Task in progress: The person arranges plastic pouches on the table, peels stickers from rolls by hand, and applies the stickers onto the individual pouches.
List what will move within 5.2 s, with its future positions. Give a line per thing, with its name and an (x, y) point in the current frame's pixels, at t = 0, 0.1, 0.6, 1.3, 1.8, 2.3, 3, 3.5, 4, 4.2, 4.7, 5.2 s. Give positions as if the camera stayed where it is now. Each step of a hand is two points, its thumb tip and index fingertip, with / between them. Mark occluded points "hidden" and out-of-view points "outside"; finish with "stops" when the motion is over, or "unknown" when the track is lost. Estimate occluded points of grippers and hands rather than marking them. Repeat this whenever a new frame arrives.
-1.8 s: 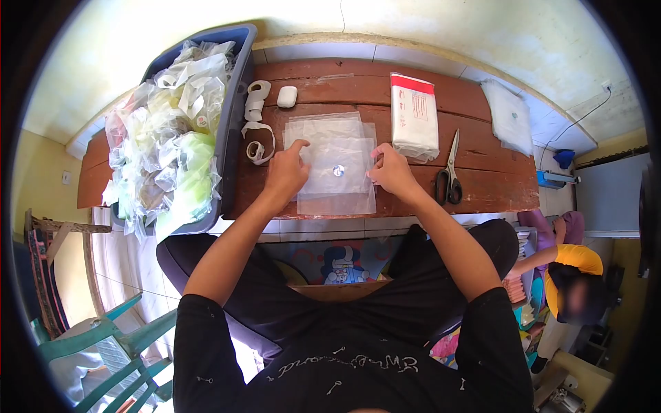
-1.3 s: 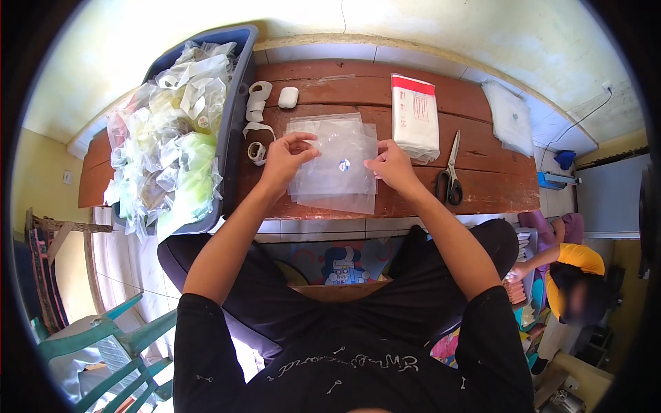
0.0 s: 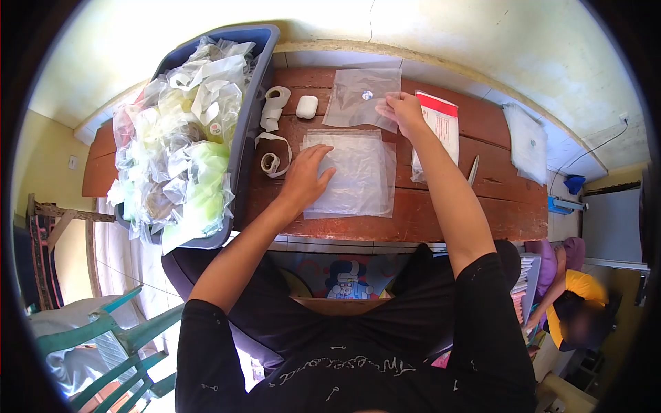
clear plastic pouch: (353, 176) (353, 176) (353, 176) (360, 180) (365, 187) (360, 164) (358, 180) (352, 176) (379, 95) (374, 109) (373, 106) (376, 110)
left hand: (333, 170)/(330, 148) (331, 171)/(329, 150) (328, 175)/(330, 156) (331, 210)/(338, 192) (336, 195)/(338, 178) (326, 154)/(331, 153) (319, 150)/(324, 148) (314, 141)/(312, 137) (330, 94)/(332, 91) (338, 109)/(337, 107) (339, 129)/(335, 117) (340, 176)/(342, 159)
right hand: (387, 97)/(384, 96) (387, 93)/(384, 92) (387, 90)/(394, 87) (382, 188)/(399, 164) (390, 188)/(400, 159) (390, 180)/(398, 147) (395, 162)/(394, 148) (394, 153)/(392, 153) (410, 113)/(412, 108) (404, 124)/(404, 120) (392, 135)/(392, 118) (369, 201)/(365, 175)

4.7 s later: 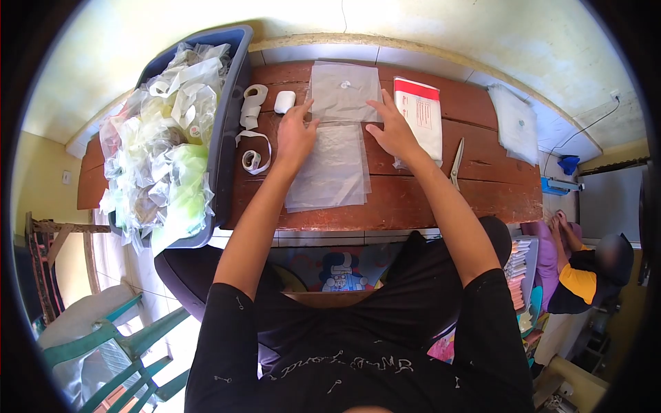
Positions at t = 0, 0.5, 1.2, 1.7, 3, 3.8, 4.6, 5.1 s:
clear plastic pouch: (326, 166) (324, 170) (329, 180) (330, 160) (341, 168) (326, 150) (328, 165) (330, 166)
left hand: (316, 121)/(312, 110) (319, 167)/(320, 150) (319, 182)/(318, 169) (304, 156)/(307, 155) (299, 148)/(308, 149) (284, 139)/(285, 132) (302, 189)/(304, 186) (305, 191)/(303, 185)
right hand: (370, 123)/(369, 105) (351, 190)/(345, 165) (357, 181)/(355, 178) (368, 145)/(363, 140) (380, 138)/(376, 139) (376, 146)/(377, 140) (368, 182)/(370, 181) (369, 188)/(370, 183)

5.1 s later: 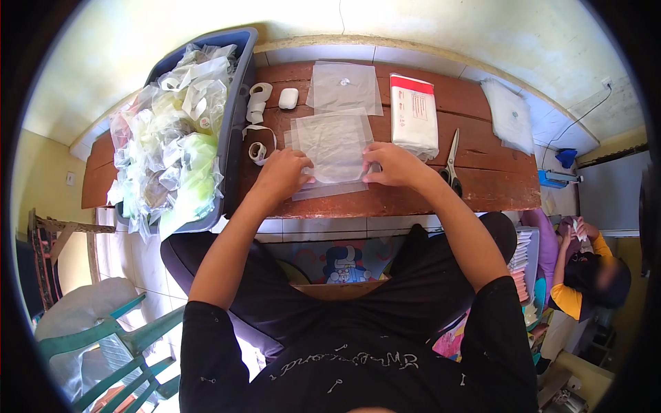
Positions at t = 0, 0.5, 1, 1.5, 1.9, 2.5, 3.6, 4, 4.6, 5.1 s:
sticker roll with loose backing strip: (257, 152) (257, 144) (278, 149) (315, 161) (324, 178) (324, 163) (328, 173) (325, 185) (321, 195) (322, 195)
round red and white sticker: hidden hidden hidden hidden hidden (335, 151) (339, 168) (351, 149) (337, 135) (336, 133)
left hand: (309, 179)/(307, 173) (277, 155)/(267, 140) (275, 153)/(276, 143) (328, 175)/(330, 156) (340, 186)/(340, 176) (334, 163)/(338, 161) (340, 173)/(339, 172) (329, 190)/(326, 183) (321, 203)/(326, 167) (321, 202)/(328, 168)
right hand: (369, 174)/(370, 170) (313, 155)/(315, 151) (290, 153)/(282, 144) (338, 157)/(343, 156) (357, 155)/(360, 156) (368, 135)/(372, 128) (344, 172)/(347, 167) (351, 153)/(354, 151) (342, 139)/(347, 140) (342, 140)/(342, 139)

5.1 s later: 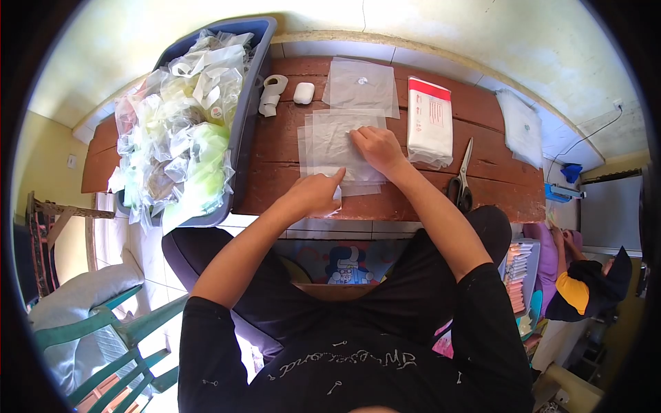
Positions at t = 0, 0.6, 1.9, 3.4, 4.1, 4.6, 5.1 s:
sticker roll with loose backing strip: (336, 196) (335, 194) (333, 192) (332, 192) (332, 192) (330, 192) (317, 190)
left hand: (333, 203)/(341, 168) (331, 201)/(342, 167) (329, 198)/(341, 166) (329, 198)/(343, 166) (329, 198)/(343, 167) (327, 198)/(341, 173) (332, 160)/(347, 132)

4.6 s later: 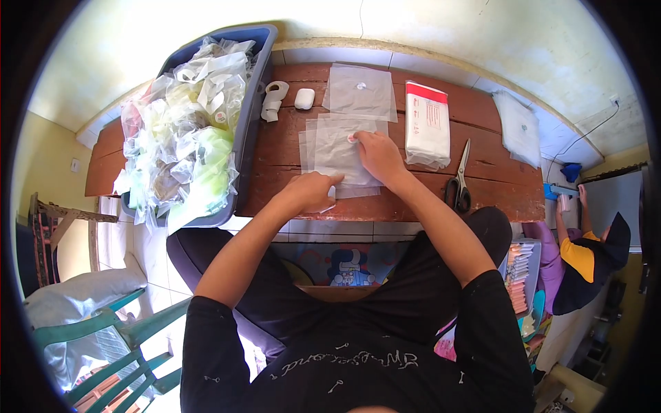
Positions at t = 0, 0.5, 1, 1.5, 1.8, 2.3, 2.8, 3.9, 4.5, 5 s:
clear plastic pouch: (347, 151) (347, 151) (347, 151) (347, 151) (347, 151) (356, 151) (353, 151) (361, 91) stops
sticker roll with loose backing strip: (330, 194) (317, 192) (318, 193) (320, 195) (320, 196) (324, 194) (317, 198) (313, 196) (325, 157) (305, 159)
round red and white sticker: (351, 136) (351, 139) (354, 142) (355, 141) (353, 139) (354, 141) (353, 140) (362, 83) stops
left hand: (328, 200)/(342, 176) (333, 163)/(347, 136) (330, 161)/(352, 139) (331, 162)/(351, 140) (331, 163)/(351, 139) (345, 170)/(337, 139) (337, 176)/(335, 146) (336, 177)/(339, 147) (323, 139)/(331, 124) (291, 146)/(297, 137)
right hand: (362, 145)/(357, 138) (360, 145)/(355, 143) (364, 151)/(354, 145) (372, 149)/(359, 142) (369, 146)/(362, 138) (376, 151)/(391, 136) (376, 150)/(385, 145) (382, 87)/(395, 84) (351, 145)/(353, 137) (351, 160)/(347, 143)

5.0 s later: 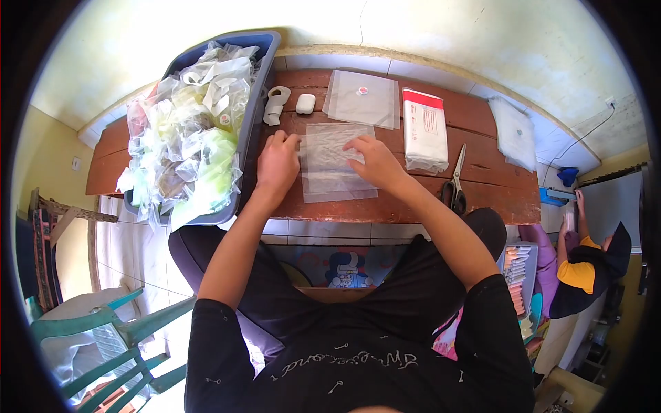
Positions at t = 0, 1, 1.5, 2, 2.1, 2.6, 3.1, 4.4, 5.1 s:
sticker roll with loose backing strip: (306, 161) (273, 165) (273, 165) (273, 165) (273, 165) (273, 165) (270, 152) (340, 166) (342, 165)
left hand: (292, 149)/(298, 140) (320, 144)/(314, 148) (317, 139)/(319, 149) (314, 166)/(315, 154) (314, 166)/(316, 154) (316, 172)/(314, 165) (288, 168)/(281, 150) (346, 171)/(349, 164) (343, 159)/(346, 162)
right hand: (350, 163)/(346, 147) (366, 155)/(367, 151) (359, 169)/(359, 161) (375, 160)/(382, 148) (373, 164)/(379, 150) (379, 175)/(382, 156) (345, 172)/(344, 161) (360, 150)/(358, 148) (347, 169)/(348, 157)

